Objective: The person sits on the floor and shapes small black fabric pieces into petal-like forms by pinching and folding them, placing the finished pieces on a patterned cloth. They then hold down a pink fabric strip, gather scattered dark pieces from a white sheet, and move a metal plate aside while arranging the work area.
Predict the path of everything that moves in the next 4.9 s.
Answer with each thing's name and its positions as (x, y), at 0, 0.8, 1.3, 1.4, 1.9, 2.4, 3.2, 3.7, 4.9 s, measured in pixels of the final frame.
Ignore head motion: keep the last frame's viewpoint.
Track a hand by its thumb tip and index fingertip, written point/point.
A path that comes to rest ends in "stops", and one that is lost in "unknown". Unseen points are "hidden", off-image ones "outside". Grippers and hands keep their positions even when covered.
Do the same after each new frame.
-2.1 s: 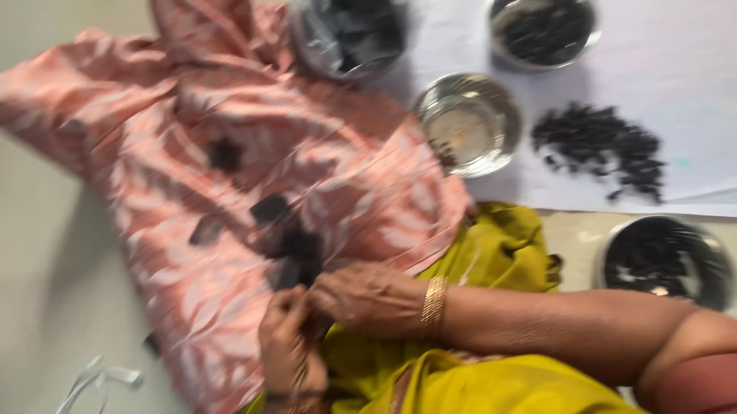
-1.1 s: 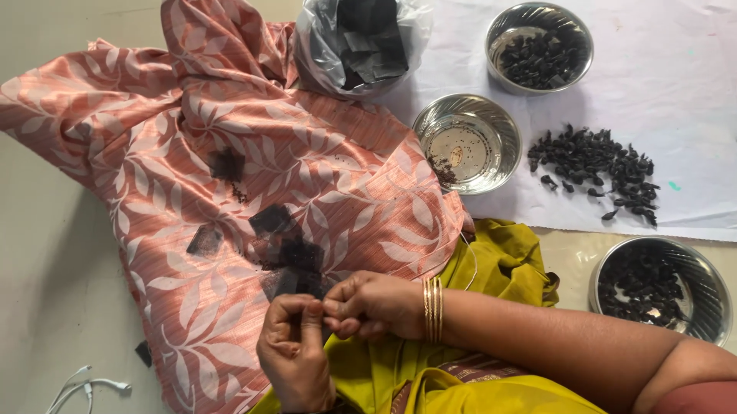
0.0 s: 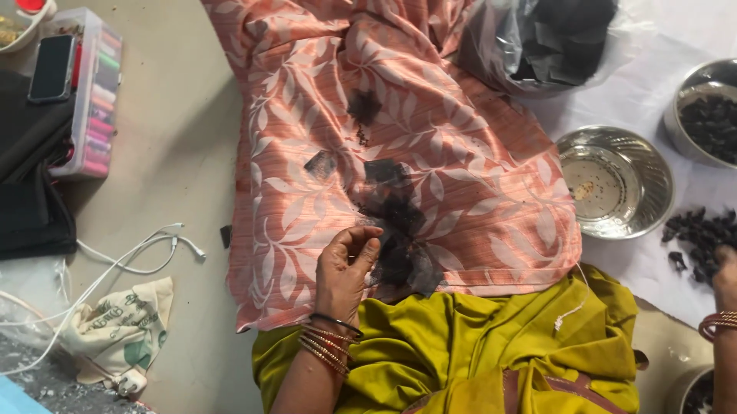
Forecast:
small black fabric piece: hidden hidden hidden (405, 221) (405, 206) (408, 224) (401, 241) (407, 247) (420, 250)
left hand: (377, 238)/(379, 233) (372, 243)/(374, 239) (370, 242)/(372, 236) (375, 240)/(378, 234) (387, 241)/(388, 232) (416, 255)/(410, 236) (388, 229)/(399, 220) (403, 242)/(410, 235) (411, 241)/(419, 238)
right hand: (733, 253)/(721, 250) (419, 204)/(421, 192) (409, 221)/(402, 212) (409, 221)/(406, 209) (416, 197)/(412, 198) (423, 205)/(411, 199) (489, 177)/(482, 170) (551, 221)/(573, 178) (544, 205)/(539, 198)

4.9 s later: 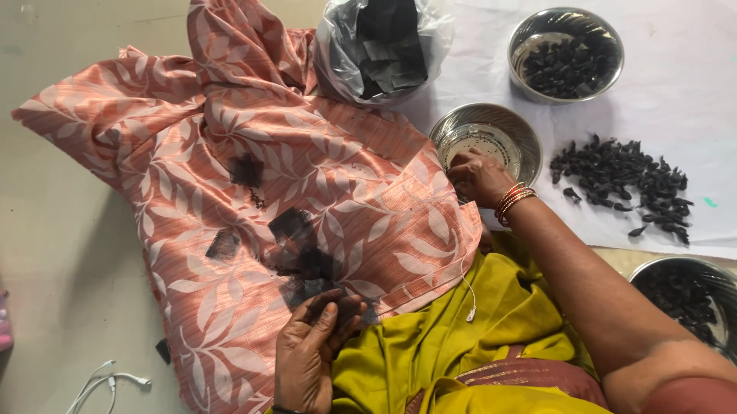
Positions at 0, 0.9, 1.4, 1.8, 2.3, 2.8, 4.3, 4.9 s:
small black fabric piece: (342, 307) (336, 303) (340, 316) (322, 327) (343, 317) (338, 323) (345, 303) (351, 312)
left hand: (328, 305)/(337, 294) (332, 314)/(332, 287) (336, 328)/(337, 297) (343, 325)/(338, 296) (347, 325)/(342, 295) (337, 334)/(337, 305) (347, 312)/(339, 305) (350, 321)/(349, 313)
right hand: (457, 187)/(449, 181) (464, 165)/(463, 159) (365, 257)/(355, 243) (320, 336)/(312, 331) (337, 313)/(324, 309) (467, 168)/(458, 147) (360, 310)/(353, 301) (356, 315)/(341, 290)

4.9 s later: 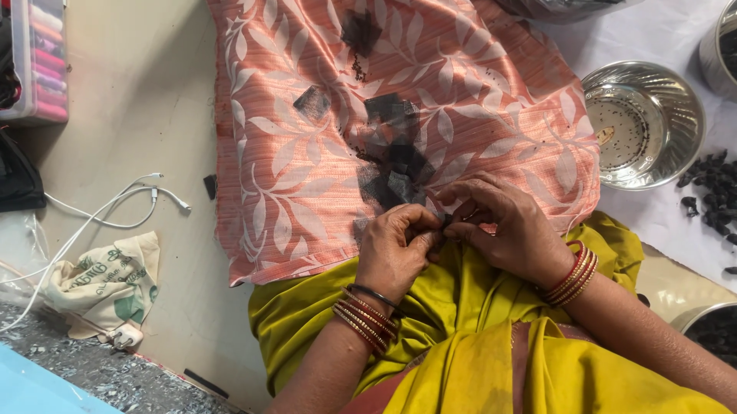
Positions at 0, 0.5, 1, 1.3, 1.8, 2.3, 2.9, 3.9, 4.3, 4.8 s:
small black fabric piece: (443, 225) (449, 216) (449, 215) (448, 226) (445, 234) (447, 221) (445, 220) (449, 232) (461, 232) (448, 235)
left hand: (434, 235)/(437, 227) (441, 228)/(438, 210) (440, 228)/(442, 214) (440, 224)/(442, 217) (439, 228)/(425, 204) (437, 212)/(462, 231) (434, 213)/(447, 221) (447, 227)/(441, 241) (443, 244)/(453, 237) (445, 232)/(442, 257)
right hand: (451, 230)/(447, 200) (465, 213)/(471, 196) (459, 216)/(468, 200) (458, 231)/(462, 213) (460, 236)/(450, 221) (471, 226)/(459, 214) (466, 230)/(450, 213) (462, 242)/(459, 236) (466, 229)/(482, 248) (461, 249)/(462, 236)

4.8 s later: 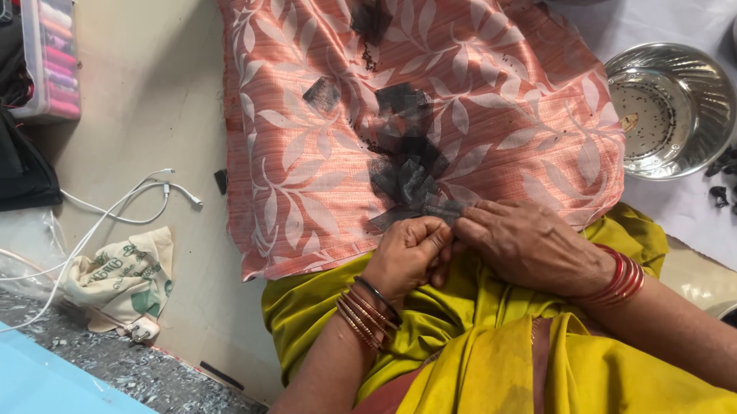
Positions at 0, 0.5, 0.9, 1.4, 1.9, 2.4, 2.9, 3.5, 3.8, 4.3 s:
small black fabric piece: (454, 231) (463, 224) (461, 232) (458, 223) (462, 224) (458, 220) (462, 230) (454, 219) (452, 215) (444, 222)
left hand: (451, 228)/(448, 253) (446, 235)/(454, 231) (458, 225)/(449, 247) (450, 227)/(448, 234) (454, 218)/(456, 220) (451, 222)/(449, 212) (454, 226)/(451, 224) (450, 217)/(444, 215) (448, 211)/(447, 209) (439, 205)/(440, 206)
right hand: (467, 245)/(468, 232) (469, 216)/(460, 228) (476, 249)/(476, 236) (477, 226)/(468, 204) (477, 231)/(461, 188) (480, 235)/(457, 187) (464, 238)/(444, 190) (469, 230)/(446, 152) (455, 223)/(438, 169) (459, 224)/(444, 138)

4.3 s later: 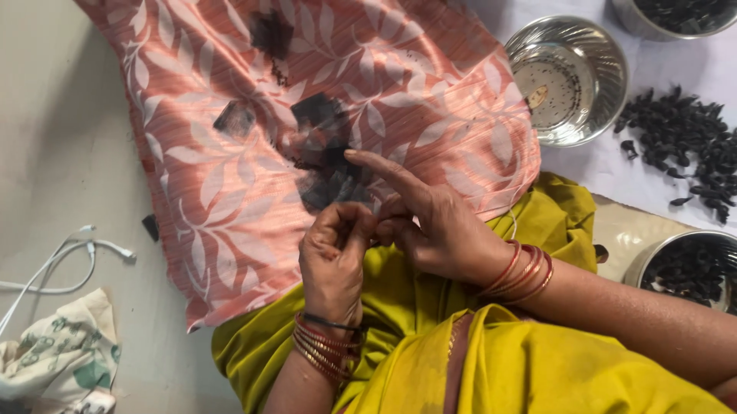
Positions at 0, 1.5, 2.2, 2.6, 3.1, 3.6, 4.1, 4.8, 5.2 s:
small black fabric piece: hidden hidden (323, 173) (339, 185) (344, 187) (344, 200) (354, 200) stops
left hand: (370, 216)/(371, 217) (307, 188)/(309, 186) (289, 197)/(295, 195) (329, 202)/(330, 190) (338, 195)/(339, 192) (354, 200)/(346, 188) (363, 199)/(358, 193) stops
right hand: (390, 233)/(354, 153) (649, 110)/(645, 104) (336, 165)/(315, 138) (353, 185)/(338, 158) (356, 178)/(345, 163) (446, 88)/(439, 84) (524, 125)/(535, 109) (504, 102)/(501, 95) (494, 101)/(497, 87)

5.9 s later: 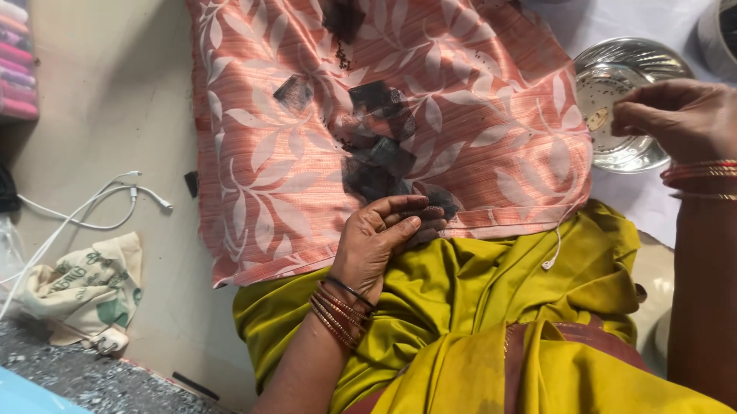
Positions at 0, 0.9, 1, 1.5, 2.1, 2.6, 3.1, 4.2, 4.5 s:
small black fabric piece: (419, 222) (428, 223) (430, 226) (439, 224) (441, 227) (439, 231) (441, 231) (432, 224) (432, 222)
left hand: (416, 218)/(424, 200) (425, 221)/(434, 203) (426, 221)/(434, 203) (430, 226)/(439, 207) (429, 226)/(437, 212) (427, 226)/(435, 210) (427, 226)/(434, 212) (432, 223)/(443, 209) (435, 226)/(443, 211)
right hand: (618, 106)/(619, 105) (444, 225)/(429, 215) (453, 225)/(428, 212) (462, 195)/(459, 185) (454, 217)/(450, 208) (447, 238)/(435, 222) (447, 245)/(433, 220) (449, 227)/(441, 220) (446, 230)/(428, 206)

